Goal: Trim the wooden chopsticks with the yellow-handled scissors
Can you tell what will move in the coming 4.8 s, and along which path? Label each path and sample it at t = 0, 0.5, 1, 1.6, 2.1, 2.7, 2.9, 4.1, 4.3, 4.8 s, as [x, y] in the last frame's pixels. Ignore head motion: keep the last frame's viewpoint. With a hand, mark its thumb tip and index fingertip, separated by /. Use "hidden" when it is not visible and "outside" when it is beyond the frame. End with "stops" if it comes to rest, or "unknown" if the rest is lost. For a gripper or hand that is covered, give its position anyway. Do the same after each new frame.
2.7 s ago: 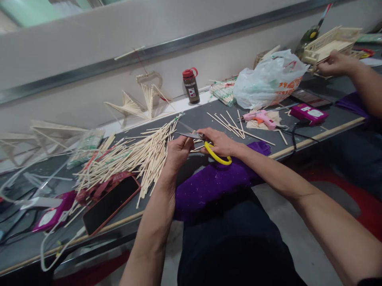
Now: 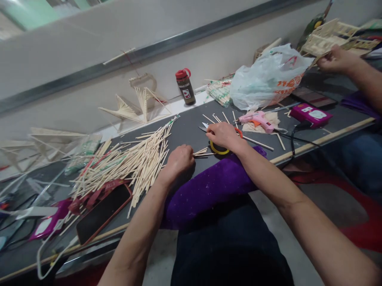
small bundle of wooden chopsticks: [200, 153] [193, 144] [171, 134] [174, 141] [172, 143] [170, 148] [168, 149] [170, 150] [170, 148] [168, 143]
left hand: [190, 156]/[192, 156] [184, 151]/[188, 154] [179, 132]/[177, 132] [189, 142]/[194, 140] [192, 146]/[197, 148] [191, 146]/[197, 147] [191, 146]/[197, 147] [193, 148]/[196, 148] [193, 148]/[196, 149] [197, 143]/[196, 148]
right hand: [210, 133]/[208, 134] [209, 132]/[209, 134] [209, 135]/[210, 135] [190, 139]/[185, 134] [177, 139]/[181, 141] [178, 139]/[181, 142] [177, 140]/[182, 142] [179, 139]/[182, 140] [180, 138]/[185, 138] [180, 136]/[184, 138]

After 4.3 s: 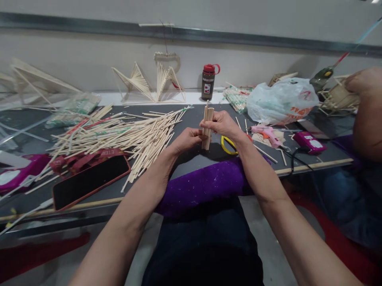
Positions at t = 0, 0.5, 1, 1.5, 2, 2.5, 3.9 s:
small bundle of wooden chopsticks: [207, 128] [208, 123] [209, 121] [209, 122] [208, 123] [209, 124] [210, 120]
left hand: [208, 139]/[210, 141] [216, 136]/[211, 140] [214, 131]/[208, 139] [214, 130]/[211, 139] [212, 134]/[211, 138] [211, 144]/[211, 142] [210, 125]/[205, 140]

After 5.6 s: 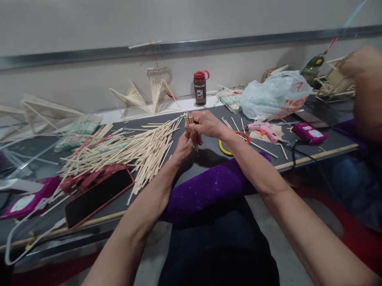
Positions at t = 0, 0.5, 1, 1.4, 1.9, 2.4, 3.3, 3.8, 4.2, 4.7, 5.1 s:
yellow-handled scissors: [226, 145] [226, 145] [226, 139] [227, 141] [227, 132] [210, 137] [217, 138] [220, 139] [219, 139] [219, 141] [218, 142]
small bundle of wooden chopsticks: [192, 131] [196, 130] [196, 129] [194, 129] [172, 132] [156, 134] [188, 132] [189, 132] [191, 136] [193, 139] [194, 139]
left hand: [196, 129]/[199, 138] [201, 130]/[198, 139] [202, 132]/[197, 141] [201, 131]/[196, 141] [169, 115]/[169, 128] [149, 118]/[148, 129] [192, 136]/[186, 147] [192, 138]/[186, 148] [194, 141]/[187, 151] [196, 144]/[188, 153] [196, 144]/[188, 153]
right hand: [187, 127]/[190, 130] [208, 132]/[207, 129] [226, 142]/[227, 132] [229, 146]/[223, 129] [230, 134]/[228, 126] [210, 141]/[206, 132] [211, 152]/[208, 131] [213, 154]/[209, 133] [212, 155]/[208, 133] [211, 152]/[205, 134] [216, 148]/[207, 138]

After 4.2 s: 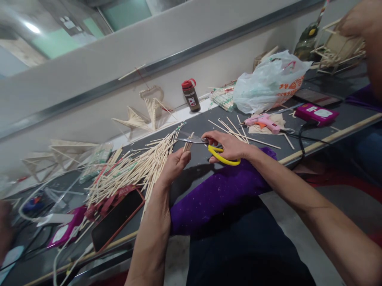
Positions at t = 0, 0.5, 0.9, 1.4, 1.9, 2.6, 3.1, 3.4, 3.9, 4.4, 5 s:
small bundle of wooden chopsticks: [186, 147] [188, 150] [189, 150] [189, 150] [188, 151] [189, 151] [191, 153] [192, 153] stops
left hand: [189, 152]/[186, 162] [192, 154]/[187, 164] [192, 155]/[187, 165] [192, 154]/[187, 164] [192, 156]/[188, 165] [192, 157]/[188, 165] [194, 158]/[189, 166] [195, 158]/[190, 166] stops
right hand: [210, 162]/[202, 141] [209, 159]/[200, 141] [214, 153]/[204, 145] [210, 154]/[202, 142] [210, 163]/[203, 144] [210, 164]/[202, 145] [208, 162]/[199, 144] [213, 156]/[202, 146] [215, 154]/[204, 146] [209, 161]/[202, 143] [214, 155]/[202, 145]

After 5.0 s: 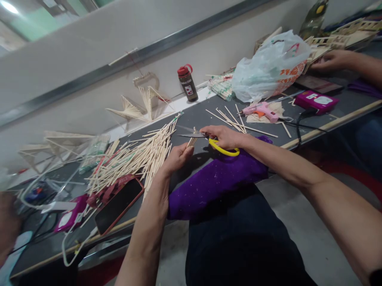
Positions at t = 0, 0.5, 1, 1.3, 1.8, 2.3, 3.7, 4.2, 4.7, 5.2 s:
small bundle of wooden chopsticks: [190, 141] [189, 143] [190, 144] [189, 146] [190, 147] [191, 146] [186, 148] [182, 141] [187, 145] [189, 145]
right hand: [211, 145]/[199, 135] [211, 144]/[201, 136] [206, 151]/[201, 135] [207, 152]/[201, 135] [209, 153]/[197, 134] [208, 152]/[199, 137] [210, 152]/[206, 134] [206, 149]/[196, 129] [203, 154]/[193, 133] [204, 154]/[194, 134]

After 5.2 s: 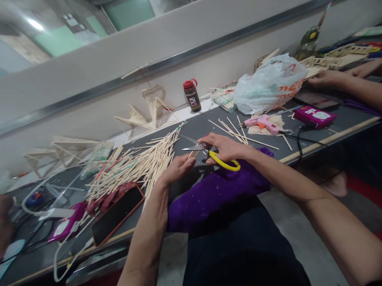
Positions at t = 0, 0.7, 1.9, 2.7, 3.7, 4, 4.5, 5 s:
yellow-handled scissors: [211, 151] [212, 152] [209, 147] [222, 126] [207, 149] [205, 152] stops
small bundle of wooden chopsticks: [193, 154] [194, 156] [193, 149] [181, 146] [198, 166] stops
left hand: [196, 159]/[189, 167] [197, 160]/[190, 169] [196, 158]/[195, 158] [184, 153]/[182, 147] [190, 148]/[187, 145] [193, 150]/[190, 151] [193, 153]/[194, 154] [193, 151]/[195, 152]
right hand: [207, 164]/[197, 144] [210, 160]/[199, 146] [210, 152]/[203, 144] [214, 128]/[218, 123] [204, 157]/[200, 142] [203, 163]/[197, 147] [203, 166]/[196, 148] [207, 161]/[197, 150]

